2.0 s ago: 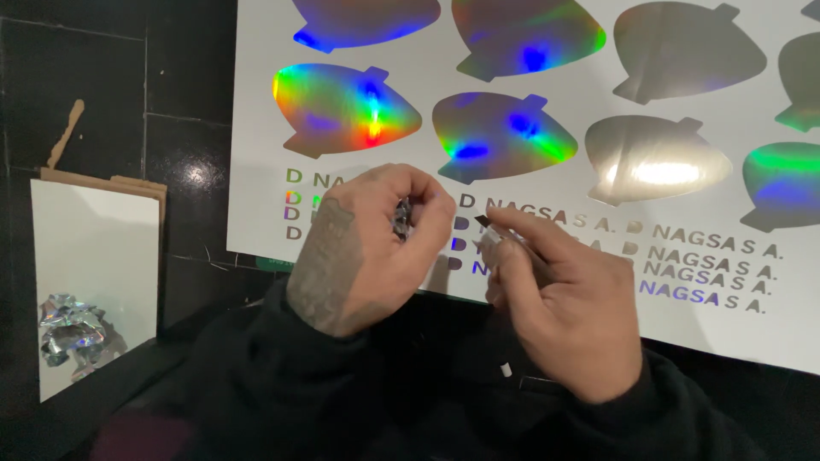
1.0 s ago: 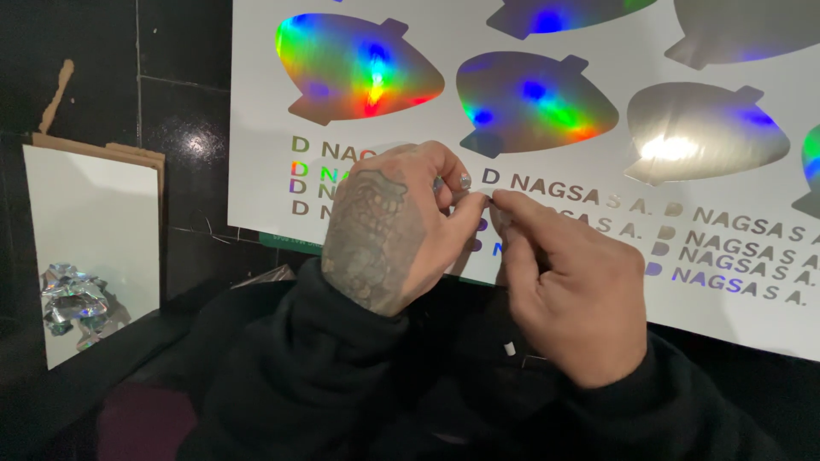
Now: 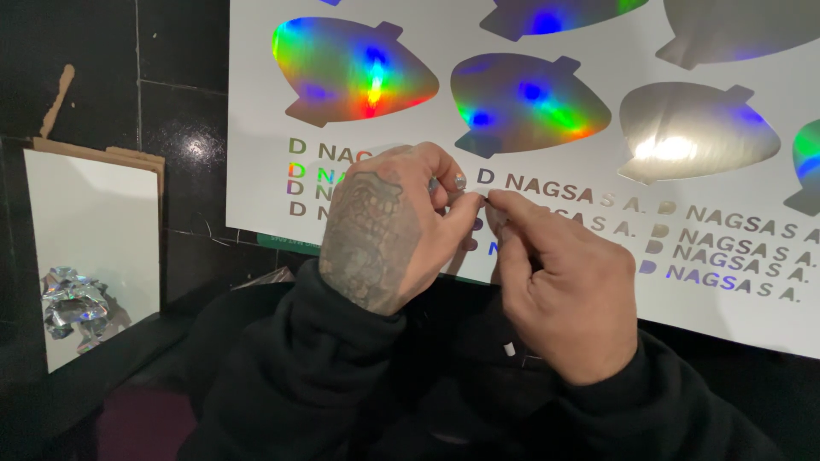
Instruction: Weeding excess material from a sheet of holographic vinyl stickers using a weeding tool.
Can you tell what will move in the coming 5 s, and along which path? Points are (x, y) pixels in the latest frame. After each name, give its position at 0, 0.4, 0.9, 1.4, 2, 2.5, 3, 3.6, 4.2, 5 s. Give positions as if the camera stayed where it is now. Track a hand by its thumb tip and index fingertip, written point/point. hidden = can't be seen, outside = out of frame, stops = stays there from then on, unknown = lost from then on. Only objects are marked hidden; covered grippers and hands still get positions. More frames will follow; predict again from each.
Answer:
metal craft knife (weeding tool): (495, 216) (493, 217) (493, 217) (494, 217) (494, 218) (494, 237) (491, 240) (491, 241) (486, 259) (485, 257)
small wad of holographic vinyl scraps: (443, 184) (444, 185) (442, 185) (443, 184) (444, 184) (432, 230) (441, 209) (444, 207) (443, 228) (443, 226)
left hand: (475, 195)/(448, 191) (475, 195)/(448, 191) (473, 196)/(446, 191) (477, 196)/(449, 194) (478, 195)/(448, 196) (461, 220)/(462, 211) (466, 220)/(445, 209) (472, 220)/(444, 211) (468, 246)/(442, 231) (471, 243)/(443, 230)
right hand: (505, 225)/(498, 194) (502, 225)/(494, 196) (500, 223)/(492, 198) (506, 227)/(495, 197) (506, 224)/(494, 194) (509, 256)/(489, 220) (503, 247)/(496, 219) (504, 245)/(493, 214) (499, 268)/(488, 240) (496, 265)/(487, 236)

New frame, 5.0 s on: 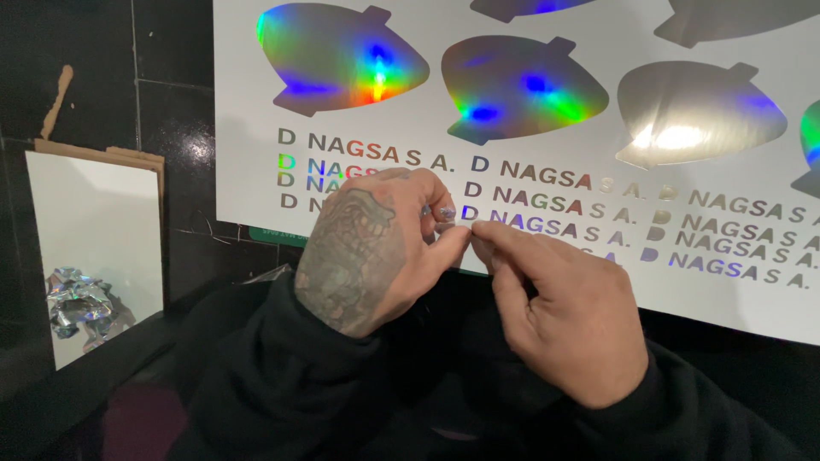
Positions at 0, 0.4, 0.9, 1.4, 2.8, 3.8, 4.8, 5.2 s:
metal craft knife (weeding tool): (482, 246) (483, 245) (489, 247) (597, 210) (551, 200) (538, 215) (539, 238) (536, 237)
small wad of holographic vinyl scraps: (438, 215) (436, 213) (434, 219) (454, 189) (495, 156) (490, 176) (494, 199) (492, 201)
left hand: (467, 231)/(438, 219) (466, 233)/(436, 217) (466, 236)/(443, 217) (498, 179)/(490, 183) (533, 171)/(503, 162) (514, 189)/(489, 181) (513, 213)/(491, 206) (513, 218)/(489, 206)
right hand: (493, 254)/(483, 225) (495, 253)/(485, 223) (508, 261)/(491, 226) (610, 223)/(597, 184) (571, 203)/(554, 170) (552, 232)/(542, 192) (551, 248)/(541, 217) (545, 248)/(537, 215)

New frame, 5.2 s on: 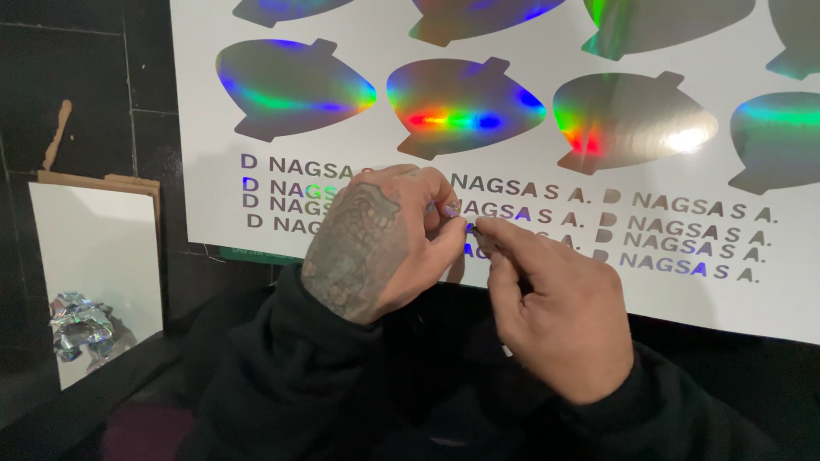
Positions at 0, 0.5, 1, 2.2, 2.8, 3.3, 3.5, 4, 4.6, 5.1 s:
metal craft knife (weeding tool): (484, 242) (482, 243) (484, 242) (485, 241) (503, 268) (480, 264) (477, 264) (477, 263) (519, 266) (570, 223)
small wad of holographic vinyl scraps: (443, 210) (442, 208) (442, 208) (442, 209) (443, 259) (444, 229) (444, 229) (442, 228) (459, 248) (446, 177)
left hand: (464, 225)/(441, 215) (460, 222)/(441, 213) (458, 221)/(441, 212) (461, 222)/(441, 213) (469, 258)/(459, 250) (457, 251)/(434, 230) (455, 249)/(434, 230) (457, 244)/(435, 227) (489, 252)/(479, 242) (497, 158)/(479, 166)
right hand: (493, 252)/(484, 221) (492, 254)/(479, 223) (495, 251)/(483, 223) (496, 250)/(484, 224) (516, 283)/(495, 251) (490, 271)/(480, 242) (484, 271)/(476, 243) (489, 272)/(476, 241) (533, 283)/(514, 242) (585, 236)/(568, 205)

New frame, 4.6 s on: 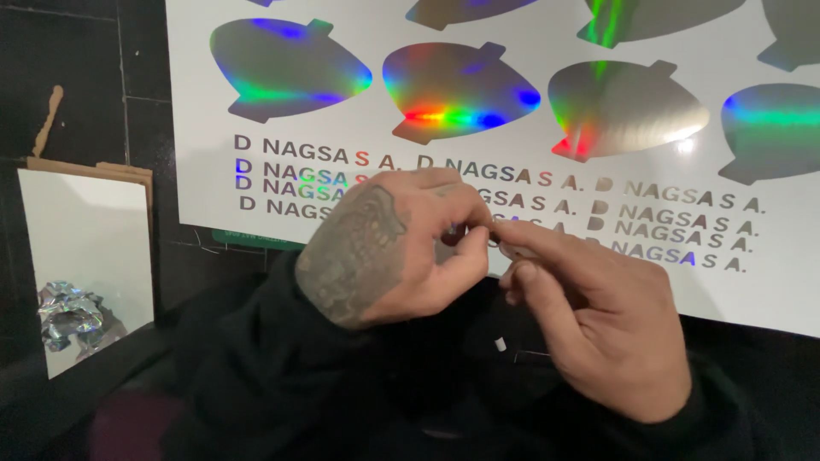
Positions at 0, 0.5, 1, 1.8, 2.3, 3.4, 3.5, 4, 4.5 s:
metal craft knife (weeding tool): (512, 252) (564, 211) (537, 191) (541, 191) (534, 223) (530, 214) (530, 215) (537, 238) (526, 236)
small wad of holographic vinyl scraps: (454, 232) (442, 161) (486, 146) (490, 151) (477, 187) (496, 173) (495, 173) (486, 219) (496, 196)
left hand: (484, 236)/(474, 227) (493, 141)/(475, 151) (513, 161)/(481, 153) (523, 167)/(484, 155) (511, 180)/(498, 179) (508, 190)/(485, 176) (510, 193)/(485, 177) (514, 219)/(507, 212) (500, 216)/(483, 194)
right hand: (527, 269)/(508, 228) (578, 224)/(562, 193) (550, 200)/(544, 167) (556, 196)/(546, 164) (546, 232)/(536, 202) (542, 225)/(532, 191) (543, 226)/(533, 192) (544, 253)/(527, 218) (536, 246)/(529, 214)

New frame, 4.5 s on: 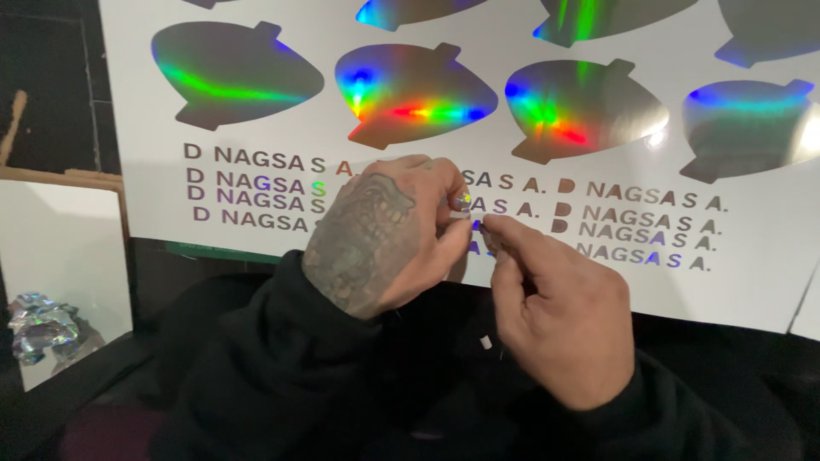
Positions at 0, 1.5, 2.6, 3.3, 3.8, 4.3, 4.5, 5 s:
metal craft knife (weeding tool): (492, 242) (486, 260) stops
small wad of holographic vinyl scraps: (461, 201) (463, 220) (461, 223) (461, 218) stops
left hand: (465, 222)/(448, 200) (466, 242)/(451, 223) (471, 243)/(452, 223) (460, 237)/(444, 216) stops
right hand: (502, 252)/(494, 219) (497, 271)/(489, 238) (498, 272)/(488, 242) (497, 274)/(483, 244) (494, 269)/(485, 240) (490, 270)/(481, 239) (493, 272)/(480, 243) (499, 265)/(486, 238)

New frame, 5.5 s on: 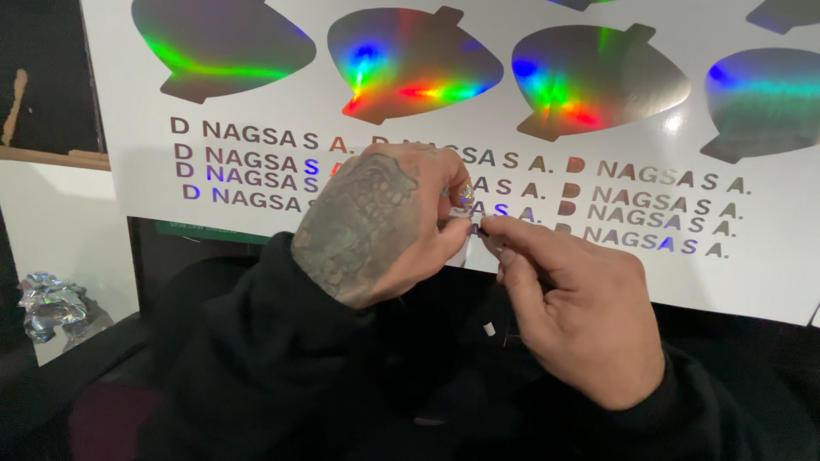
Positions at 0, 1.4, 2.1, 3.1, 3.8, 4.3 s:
metal craft knife (weeding tool): (495, 245) (561, 182) (554, 182) (561, 186) (551, 209) (546, 208)
small wad of holographic vinyl scraps: (464, 197) (513, 134) (509, 133) (515, 134) (510, 155) (509, 156)
left hand: (465, 222)/(447, 200) (529, 156)/(501, 146) (529, 155)/(501, 148) (537, 162)/(505, 144) (529, 185)/(501, 167) (526, 182)/(499, 165)
right hand: (505, 251)/(494, 222) (575, 189)/(566, 153) (568, 190)/(561, 153) (577, 189)/(560, 160) (560, 218)/(553, 183) (556, 216)/(549, 181)

